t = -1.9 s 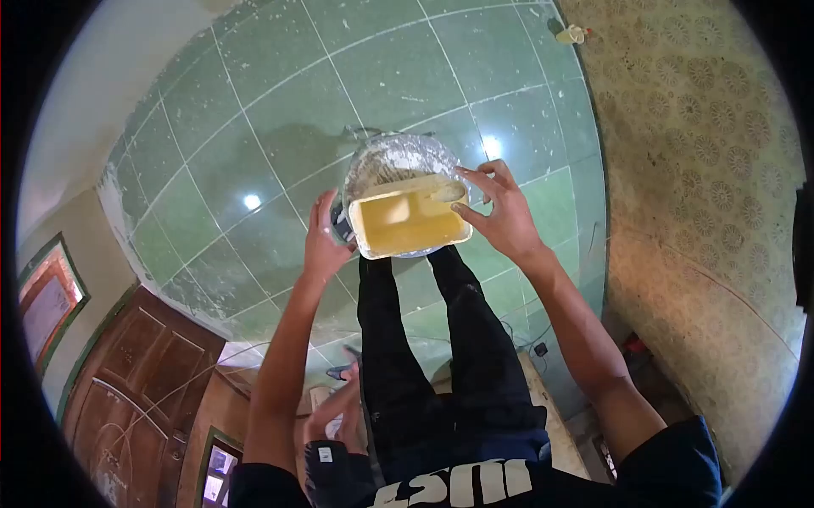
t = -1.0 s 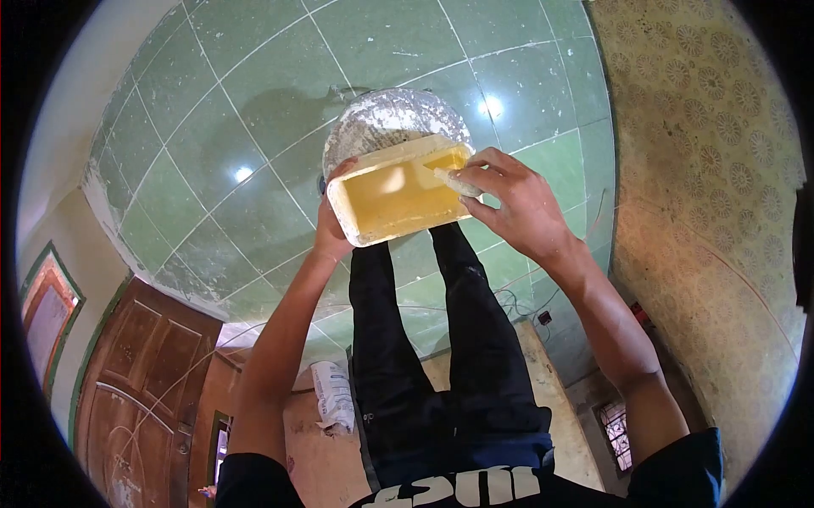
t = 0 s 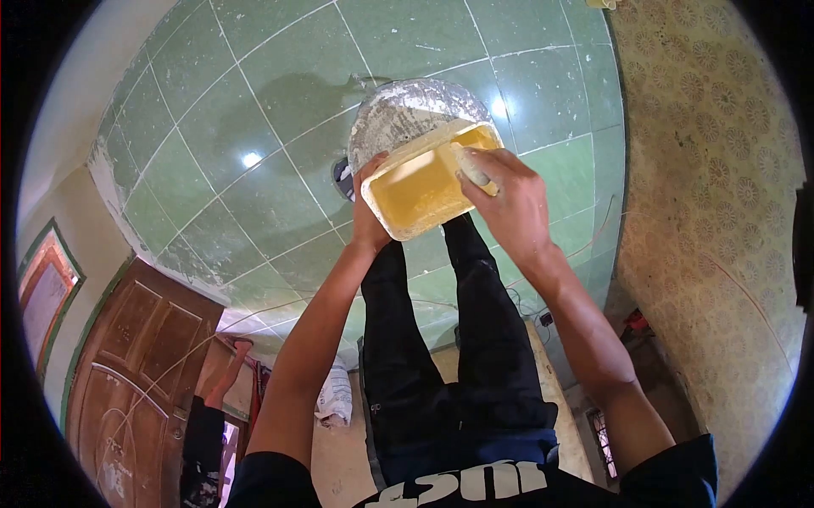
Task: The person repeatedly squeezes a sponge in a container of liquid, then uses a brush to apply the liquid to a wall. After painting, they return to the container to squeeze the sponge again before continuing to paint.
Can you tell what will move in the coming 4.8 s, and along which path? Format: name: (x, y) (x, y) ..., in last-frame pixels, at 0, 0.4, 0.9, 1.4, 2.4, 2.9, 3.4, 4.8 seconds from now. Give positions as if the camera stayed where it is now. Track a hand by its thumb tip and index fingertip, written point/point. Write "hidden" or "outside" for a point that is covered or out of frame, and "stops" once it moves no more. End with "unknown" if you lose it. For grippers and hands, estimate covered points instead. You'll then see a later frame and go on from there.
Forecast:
paint-crusted brush: (468, 166) (418, 196) (431, 209) (480, 165) (429, 207) (486, 169) (490, 165) (463, 190)
right hand: (467, 178)/(470, 152) (423, 216)/(416, 185) (440, 228)/(434, 205) (481, 180)/(484, 157) (431, 225)/(429, 198) (486, 183)/(487, 160) (489, 181)/(491, 156) (466, 205)/(467, 182)

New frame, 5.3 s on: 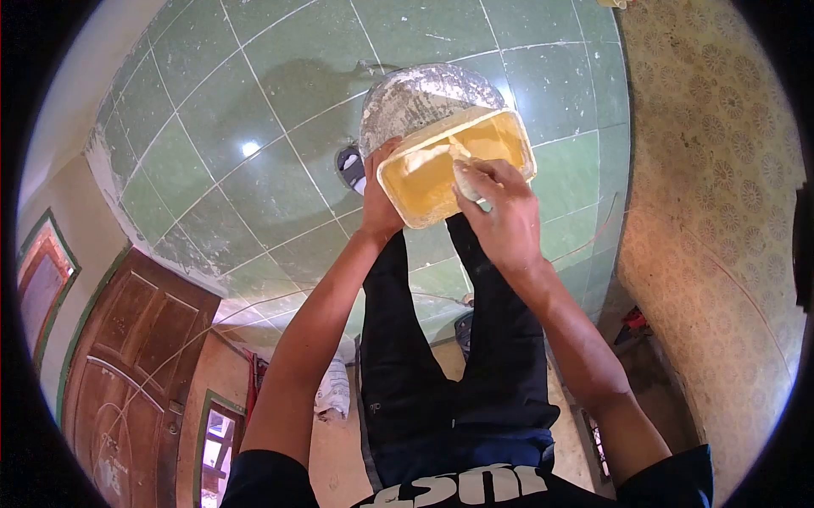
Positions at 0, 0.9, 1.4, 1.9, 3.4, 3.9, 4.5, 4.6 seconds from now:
paint-crusted brush: (464, 171) (474, 190) (510, 163) (465, 191) (468, 172) (435, 206) (507, 166) (503, 167)
right hand: (464, 194)/(460, 163) (473, 206)/(473, 179) (508, 180)/(509, 150) (463, 206)/(466, 180) (463, 187)/(468, 163) (435, 227)/(433, 201) (505, 179)/(507, 155) (500, 181)/(502, 156)

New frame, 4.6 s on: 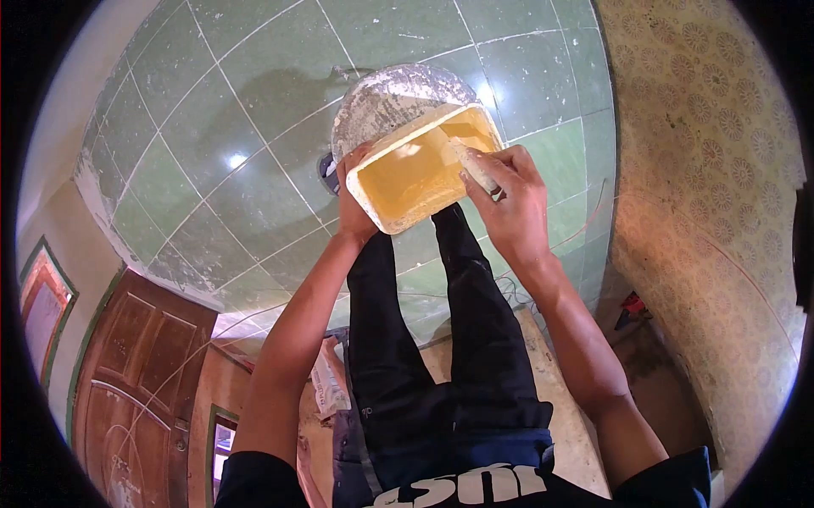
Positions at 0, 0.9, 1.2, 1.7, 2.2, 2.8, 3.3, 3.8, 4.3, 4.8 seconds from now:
paint-crusted brush: (472, 165) (458, 182) (477, 161) (443, 174) (436, 171) (423, 185) (434, 195) (415, 197) (425, 195) (470, 158)
right hand: (469, 179)/(471, 154) (459, 197)/(457, 168) (478, 179)/(480, 149) (445, 195)/(444, 165) (435, 192)/(435, 163) (428, 204)/(423, 177) (439, 215)/(436, 187) (422, 218)/(419, 190) (427, 215)/(423, 186) (470, 176)/(474, 148)

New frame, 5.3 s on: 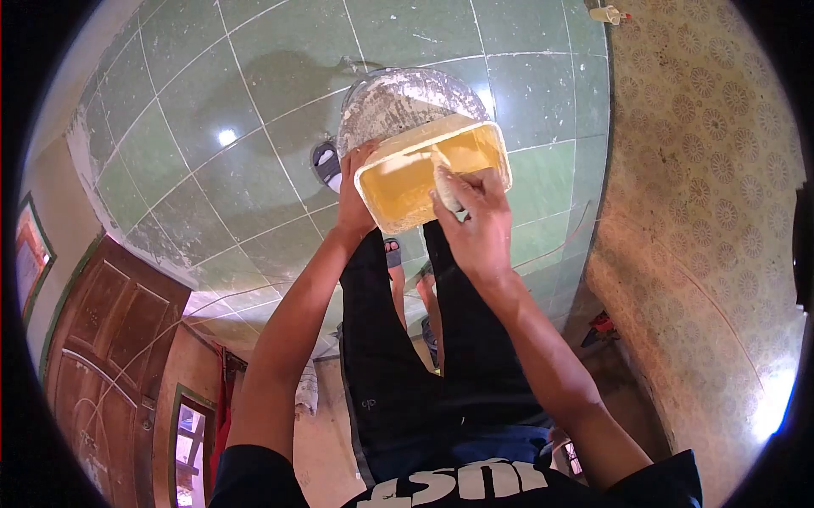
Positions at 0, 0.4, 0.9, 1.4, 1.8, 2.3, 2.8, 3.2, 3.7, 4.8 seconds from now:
paint-crusted brush: (445, 182) (393, 208) (455, 194) (471, 179) (407, 199) (456, 195) (459, 177) (400, 212) (477, 186) (458, 197)
left hand: (404, 186)/(396, 151) (403, 186)/(395, 154) (406, 189)/(396, 153) (411, 191)/(400, 151) (407, 190)/(398, 152) (413, 196)/(400, 152) (415, 197)/(403, 154) (407, 192)/(396, 151) (412, 193)/(399, 153) (414, 198)/(396, 152)
right hand: (439, 197)/(443, 169) (391, 224)/(391, 192) (453, 203)/(459, 182) (463, 189)/(469, 162) (404, 215)/(405, 187) (456, 204)/(456, 182) (455, 188)/(459, 163) (399, 226)/(398, 197) (478, 199)/(477, 176) (457, 204)/(456, 182)

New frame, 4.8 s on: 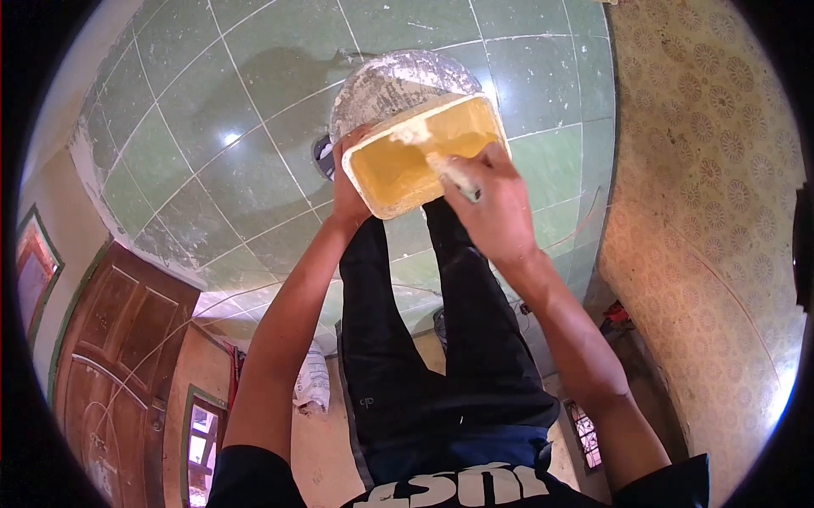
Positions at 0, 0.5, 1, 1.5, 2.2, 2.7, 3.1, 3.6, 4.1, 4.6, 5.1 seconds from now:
paint-crusted brush: (452, 174) (489, 146) (442, 158) (407, 191) (493, 155) (418, 171) (401, 189) (486, 148) (413, 173) (452, 158) (479, 142)
right hand: (451, 182)/(448, 158) (483, 156)/(486, 131) (436, 167)/(441, 141) (406, 205)/(404, 181) (491, 168)/(495, 142) (412, 186)/(416, 158) (402, 208)/(402, 181) (484, 158)/(488, 134) (411, 183)/(413, 157) (459, 172)/(461, 151) (483, 153)/(490, 131)

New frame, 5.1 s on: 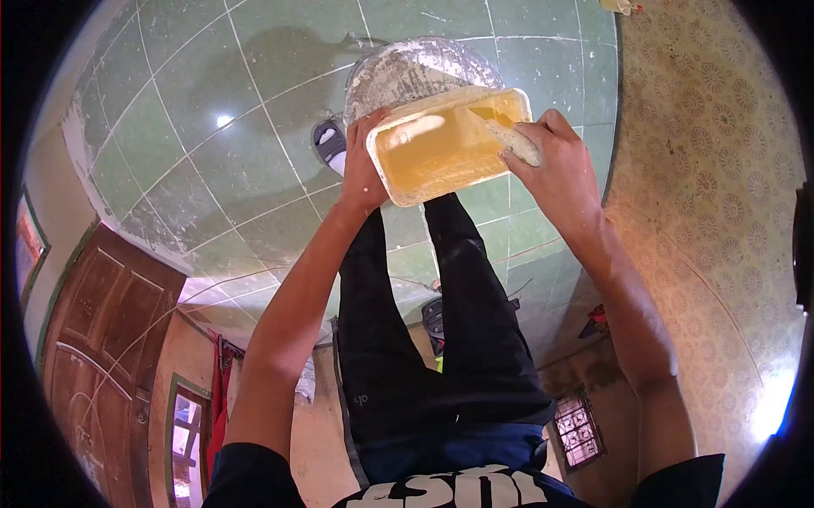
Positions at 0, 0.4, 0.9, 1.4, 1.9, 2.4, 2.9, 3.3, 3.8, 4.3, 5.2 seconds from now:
rectangular plastic paint tub: (449, 145) (456, 144) (439, 143) (444, 141) (443, 137) (431, 128) (428, 120) (436, 123) stops
paint-crusted brush: (509, 137) (526, 123) (497, 134) (435, 137) (400, 167) (476, 142) (494, 125) (444, 140) (412, 171) (489, 143) (408, 160)
left hand: (425, 167)/(404, 115) (416, 158)/(396, 108) (405, 154)/(393, 112) (387, 149)/(375, 79) (381, 151)/(373, 80) (370, 148)/(378, 84) (369, 151)/(373, 83) (371, 156)/(373, 85) (375, 153)/(369, 79) (376, 148)/(373, 79) (369, 143)/(372, 81)
right hand: (513, 149)/(520, 127) (530, 138)/(532, 114) (488, 135)/(504, 116) (424, 134)/(446, 123) (387, 176)/(411, 171) (463, 151)/(482, 142) (480, 130)/(501, 127) (434, 148)/(455, 143) (404, 184)/(416, 163) (481, 153)/(494, 142) (397, 172)/(412, 153)

